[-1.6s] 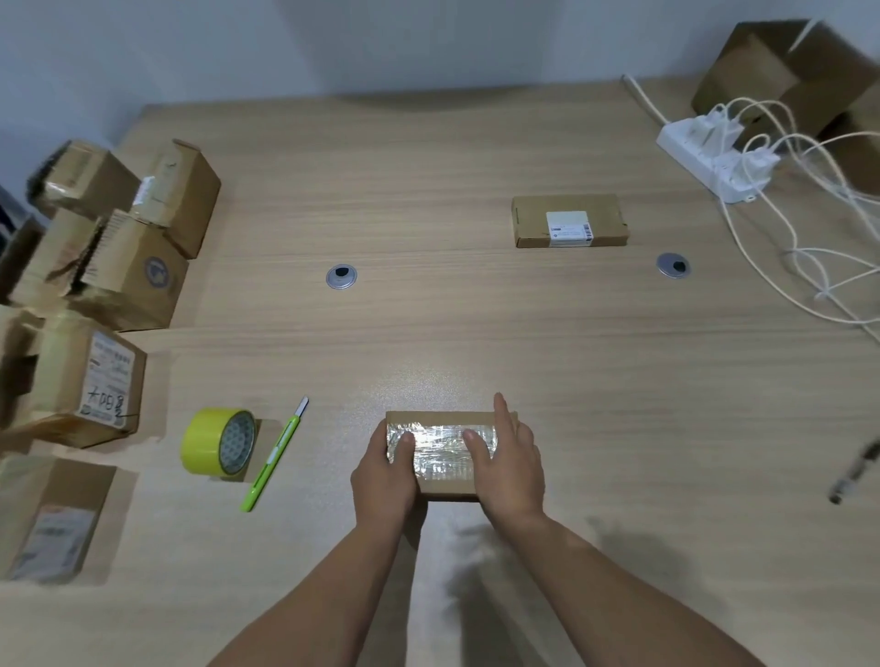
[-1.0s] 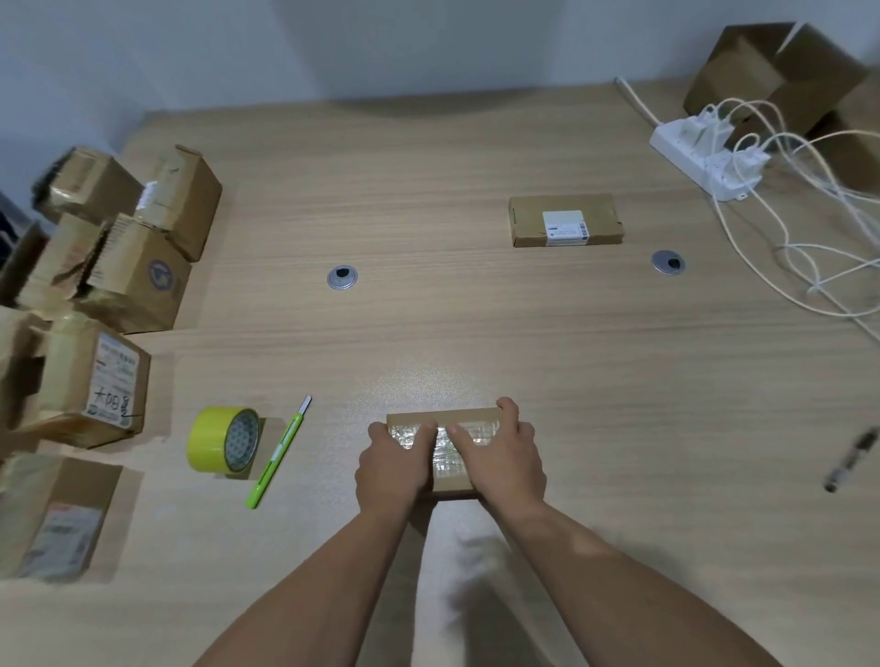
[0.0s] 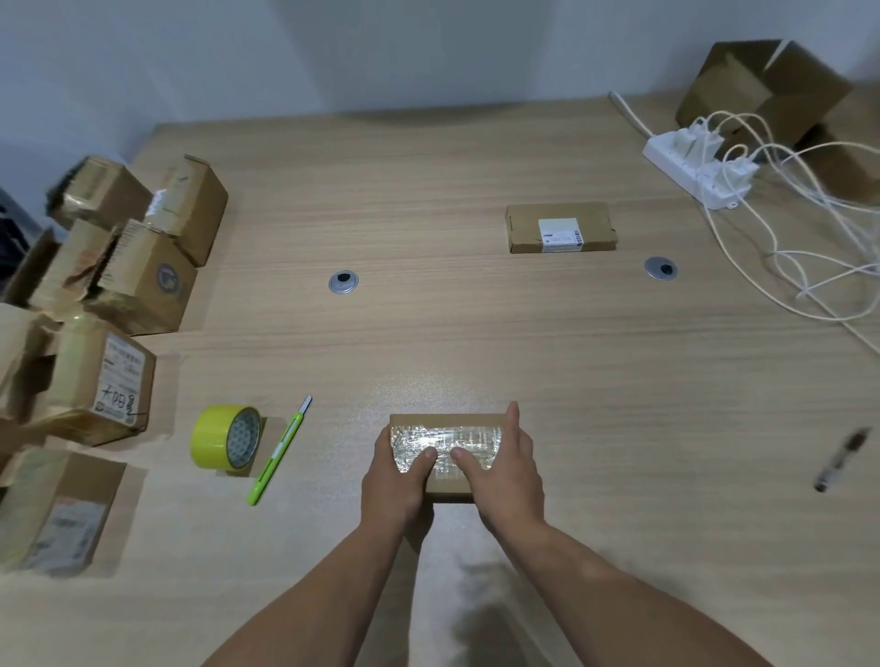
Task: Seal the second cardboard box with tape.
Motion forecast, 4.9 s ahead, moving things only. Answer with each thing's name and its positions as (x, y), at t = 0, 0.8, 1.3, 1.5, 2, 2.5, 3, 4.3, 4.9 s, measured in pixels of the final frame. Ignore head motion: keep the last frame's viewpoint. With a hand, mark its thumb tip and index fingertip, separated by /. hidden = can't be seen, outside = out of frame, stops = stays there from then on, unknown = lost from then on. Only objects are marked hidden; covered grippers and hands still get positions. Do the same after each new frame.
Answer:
small taped cardboard box with white label: (447, 455) (442, 447) (431, 448) (431, 447) (431, 445) (431, 445) (432, 445) (427, 439) (411, 422)
left hand: (430, 447)/(401, 423) (403, 428)/(390, 409) (393, 440)/(365, 409) (377, 438)/(369, 410) (407, 439)/(387, 402) (402, 441)/(386, 403) (384, 442)/(384, 402) (367, 424)/(358, 397) (372, 363)/(354, 332)
right hand: (454, 444)/(517, 398) (457, 432)/(505, 397) (446, 445)/(502, 398) (462, 437)/(502, 397) (445, 440)/(466, 392) (450, 434)/(465, 391) (478, 447)/(453, 388) (472, 404)/(491, 377) (394, 405)/(402, 352)

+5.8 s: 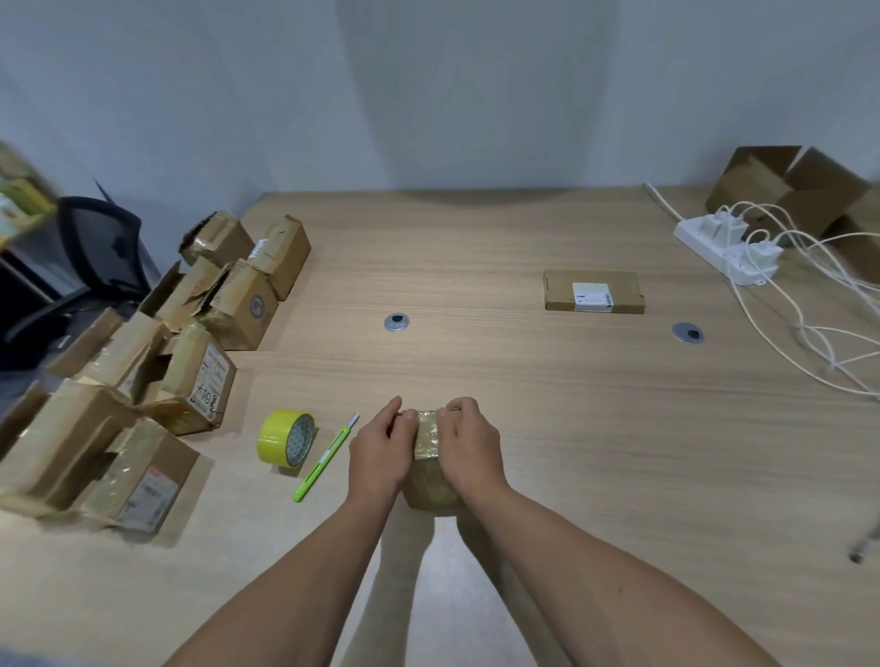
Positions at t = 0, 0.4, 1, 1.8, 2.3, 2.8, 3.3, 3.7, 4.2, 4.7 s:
small taped cardboard box with white label: (430, 458) (429, 458) (427, 455) (425, 457) (427, 453) (412, 450) (404, 438) (414, 439) (421, 427) (430, 431)
left hand: (407, 413)/(396, 396) (399, 413)/(399, 400) (394, 410)/(404, 411) (410, 406)/(411, 412) (398, 401)/(407, 392) (391, 405)/(405, 424) (388, 421)/(366, 424) (373, 431)/(380, 414) (402, 419)/(392, 404) (388, 429)/(390, 402)
right hand: (445, 410)/(446, 409) (454, 411)/(446, 416) (455, 405)/(446, 414) (439, 410)/(444, 413) (461, 416)/(454, 398) (442, 418)/(429, 414) (411, 450)/(392, 452) (470, 417)/(481, 413) (425, 419)/(485, 410) (463, 422)/(477, 411)

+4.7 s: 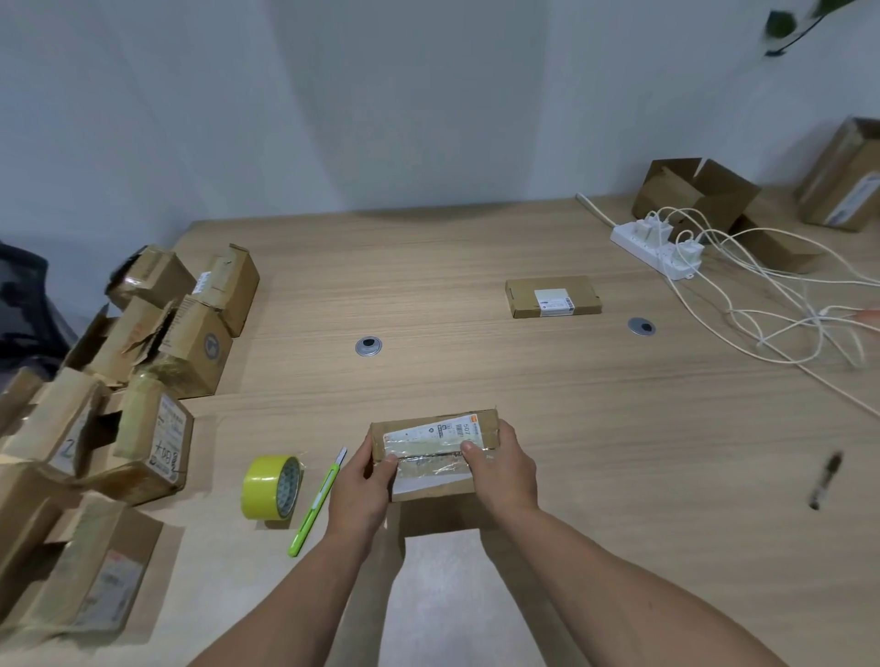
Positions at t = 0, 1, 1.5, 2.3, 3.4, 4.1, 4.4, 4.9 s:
small taped cardboard box with white label: (436, 454) (441, 480) (441, 475) stops
left hand: (392, 459)/(389, 431) (437, 506)/(386, 445) (419, 519)/(387, 442) (417, 515)/(389, 442) (420, 513)/(389, 442) (419, 515)/(394, 439) (420, 517)/(394, 440) (425, 511)/(395, 440)
right hand: (469, 440)/(480, 426) (456, 466)/(498, 430) (429, 461)/(475, 415) (422, 463)/(468, 417) (441, 457)/(463, 420) (442, 457)/(462, 421) (468, 455)/(464, 421) (484, 447)/(492, 415)

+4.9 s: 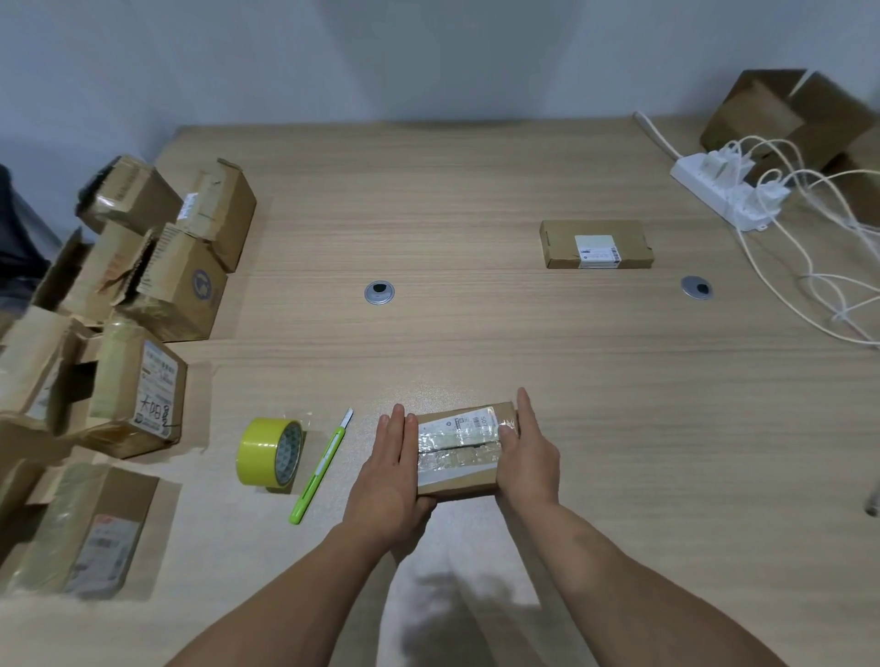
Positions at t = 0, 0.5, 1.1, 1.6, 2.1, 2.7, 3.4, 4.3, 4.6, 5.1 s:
small taped cardboard box with white label: (461, 450) (461, 443) (445, 424) (436, 424) (431, 426) (468, 431) (509, 440) (618, 373) (612, 327) (612, 252)
left hand: (436, 489)/(406, 410) (441, 491)/(396, 410) (455, 488)/(404, 397) (451, 490)/(429, 429) (449, 481)/(443, 456) (430, 451)/(389, 403) (443, 435)/(451, 465) (563, 347)/(562, 360) (561, 313)/(555, 319) (564, 256)/(559, 248)
right hand: (507, 425)/(518, 388) (524, 410)/(502, 414) (463, 384)/(469, 362) (426, 388)/(436, 379) (464, 387)/(469, 376) (515, 412)/(535, 401) (582, 420)/(559, 418) (704, 343)/(683, 363) (689, 295)/(668, 314) (676, 249)/(671, 254)

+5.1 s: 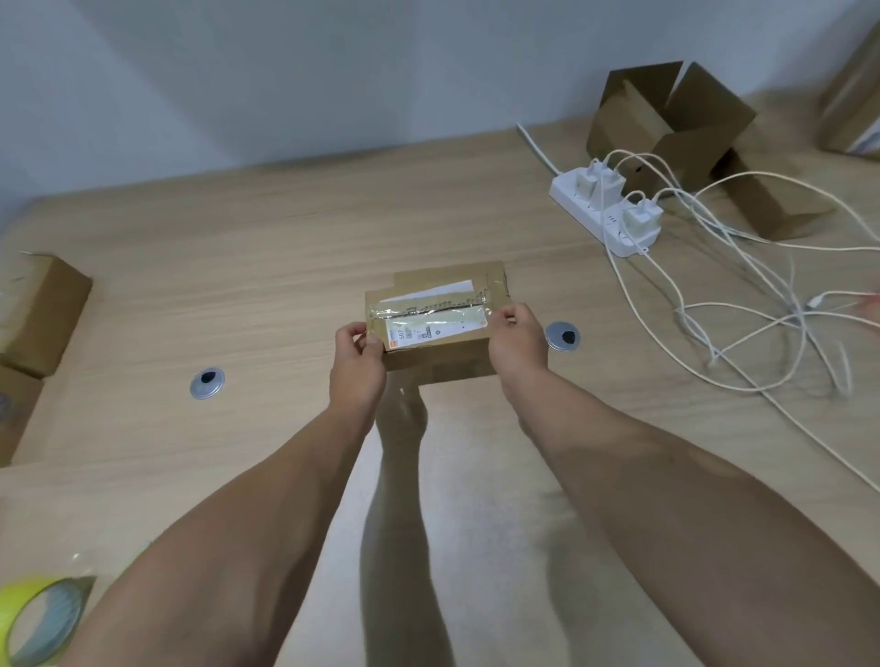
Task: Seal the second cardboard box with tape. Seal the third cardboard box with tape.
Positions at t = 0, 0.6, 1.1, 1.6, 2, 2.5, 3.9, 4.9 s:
small taped cardboard box with white label: (436, 322) (446, 274) (450, 278) stops
left hand: (371, 338)/(369, 328) (399, 288)/(390, 274) (402, 294)/(388, 274) (379, 334)/(359, 322) (266, 479)/(252, 462) outside outside outside
right hand: (500, 315)/(493, 323) (499, 275)/(501, 262) (493, 290)/(513, 271) (458, 349)/(458, 346) (353, 470)/(349, 484) (122, 663)/outside outside outside

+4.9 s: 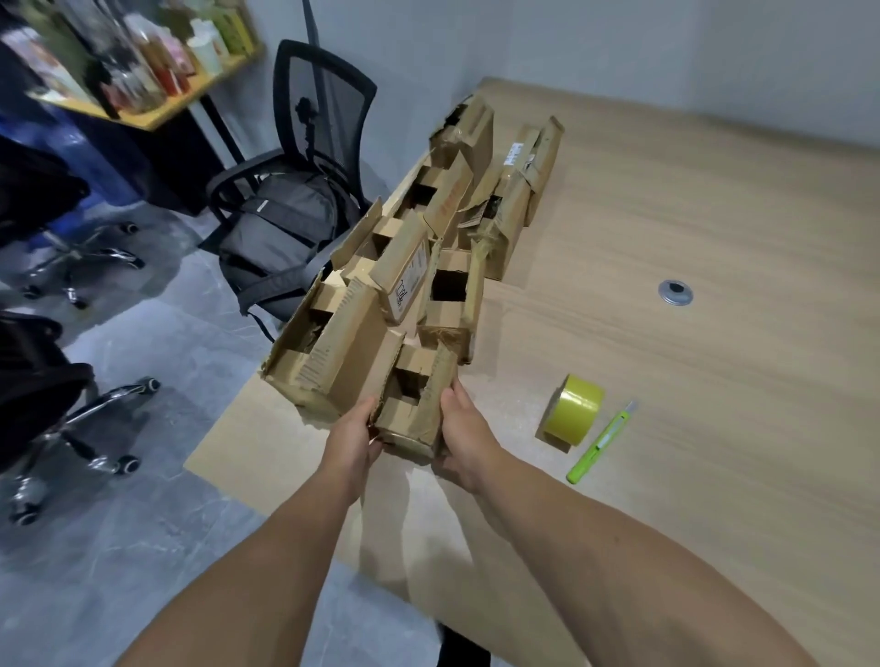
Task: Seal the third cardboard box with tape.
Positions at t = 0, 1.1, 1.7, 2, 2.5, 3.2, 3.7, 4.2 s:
small cardboard box with open flaps: (414, 400) (657, 546) (748, 492) (751, 461) (748, 456) (755, 462) (770, 469) (772, 481)
left hand: (377, 398)/(388, 398) (627, 546)/(652, 560) (726, 483)/(745, 499) (726, 458)/(739, 471) (690, 444)/(706, 480) (688, 421)/(706, 449) (705, 419)/(744, 444) (691, 439)/(718, 464)
right hand: (444, 388)/(441, 366) (697, 537)/(663, 505) (797, 487)/(757, 472) (783, 456)/(750, 449) (824, 426)/(780, 428) (860, 446)/(817, 458) (859, 487)/(806, 489) (846, 533)/(811, 537)

